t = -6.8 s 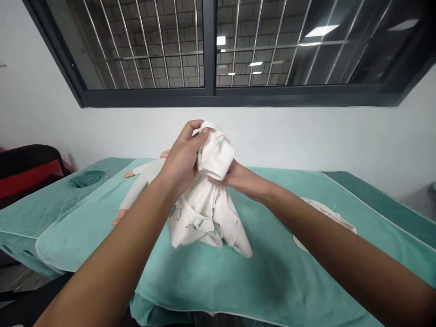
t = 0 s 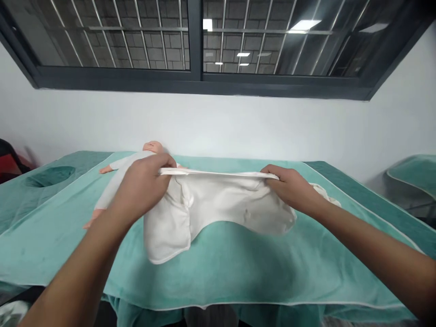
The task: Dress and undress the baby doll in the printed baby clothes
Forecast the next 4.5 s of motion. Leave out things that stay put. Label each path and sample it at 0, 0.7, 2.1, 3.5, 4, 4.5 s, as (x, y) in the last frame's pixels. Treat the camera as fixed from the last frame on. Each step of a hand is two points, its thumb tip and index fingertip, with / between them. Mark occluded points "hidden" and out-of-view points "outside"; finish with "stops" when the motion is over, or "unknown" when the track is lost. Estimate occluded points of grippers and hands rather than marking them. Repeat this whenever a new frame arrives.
cream printed baby shirt: (218, 198) (216, 198) (213, 196) (212, 190) stops
left hand: (170, 174)/(176, 173) (187, 170)/(186, 169) (205, 183)/(202, 176) (198, 207)/(201, 205) (194, 212)/(198, 214) (167, 192)/(163, 194)
right hand: (272, 180)/(261, 182) (246, 174)/(247, 175) (219, 179)/(224, 172) (205, 192)/(203, 185) (203, 194)/(203, 185) (197, 204)/(197, 192)

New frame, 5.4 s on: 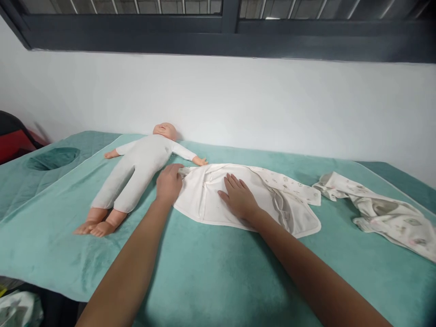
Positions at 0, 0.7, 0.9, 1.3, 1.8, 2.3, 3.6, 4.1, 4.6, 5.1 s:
left hand: (176, 176)/(183, 168) (186, 174)/(189, 172) (186, 175)/(190, 174) (212, 209)/(216, 205) (209, 221)/(209, 226) (203, 216)/(208, 222) (271, 196)/(271, 194) (279, 207)/(278, 195) (291, 214)/(293, 200) (302, 229)/(299, 220)
right hand: (220, 192)/(225, 179) (216, 174)/(214, 166) (216, 173)/(215, 163) (214, 173)/(214, 166) (215, 176)/(214, 167) (212, 184)/(213, 172) (295, 187)/(294, 192) (302, 174)/(302, 178) (296, 187)/(294, 186) (293, 185)/(292, 187)

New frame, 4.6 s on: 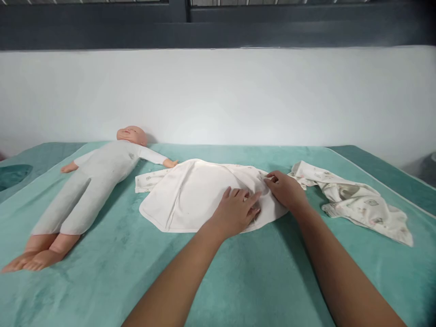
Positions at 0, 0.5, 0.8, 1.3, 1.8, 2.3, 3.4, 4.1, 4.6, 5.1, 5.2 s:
cream printed baby shirt: (215, 195) (215, 196) (214, 196) (215, 196) (214, 196) (214, 196) (180, 201) (106, 193) stops
baby doll: (104, 167) (104, 167) (104, 167) (104, 167) (104, 167) (104, 167) (104, 167) (104, 167) (105, 165) (86, 141) (125, 138)
left hand: (258, 209)/(261, 194) (268, 223)/(267, 214) (258, 210)/(262, 206) (249, 200)/(252, 198) (240, 198)/(247, 193) (269, 221)/(260, 227) (154, 194)/(150, 197) (99, 184)/(101, 178) (75, 169)/(96, 174) (66, 151)/(93, 149) (88, 151)/(110, 147)
right hand: (267, 180)/(267, 179) (263, 178)/(263, 180) (261, 181)/(261, 178) (262, 181)/(264, 180) (266, 181)/(267, 178) (237, 187)/(235, 175) (213, 174)/(220, 169) (169, 160)/(175, 152) (118, 137)/(133, 145) unknown

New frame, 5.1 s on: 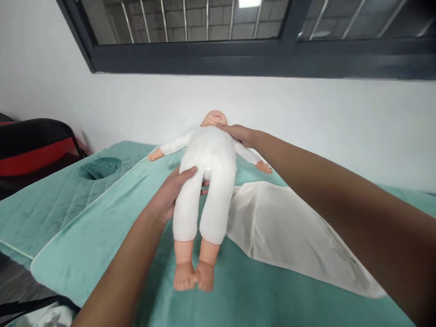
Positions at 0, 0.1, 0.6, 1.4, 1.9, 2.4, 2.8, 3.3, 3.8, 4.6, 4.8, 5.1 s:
cream printed baby shirt: (290, 232) (290, 232) (290, 232) (270, 237) (266, 228) (265, 224) (265, 224) (265, 224) (347, 250) (355, 246) (355, 246) (285, 221)
baby doll: (210, 159) (234, 159) (314, 223) (310, 231) (314, 225) (314, 233) (308, 223) (300, 221) (282, 220) stops
left hand: (201, 168)/(204, 164) (229, 173)/(225, 166) (326, 250)/(305, 231) (266, 214)/(269, 216) (244, 194)/(245, 194) (250, 192)/(250, 193) (255, 193)/(253, 195) (253, 192)/(251, 194) (267, 186)/(264, 188) (304, 221)/(303, 218) (268, 189)/(271, 188) (283, 195)/(282, 183)

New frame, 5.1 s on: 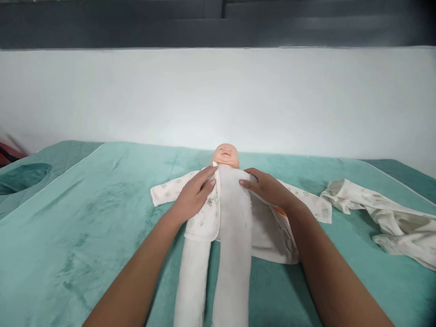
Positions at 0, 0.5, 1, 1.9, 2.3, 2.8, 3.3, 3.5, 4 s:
cream printed baby shirt: (206, 211) (277, 233) (268, 227) (285, 219) (234, 209) (219, 207) (213, 206) (210, 205) (219, 209)
left hand: (213, 182)/(218, 169) (254, 181)/(256, 170) (260, 186)/(262, 183) unknown
right hand: (240, 182)/(241, 178) (282, 191)/(275, 185) (285, 185)/(287, 193) (283, 179)/(279, 175) (246, 217)/(228, 203) (227, 185)/(235, 188) (218, 173)/(221, 177) (233, 218)/(235, 201) (247, 260)/(241, 251)

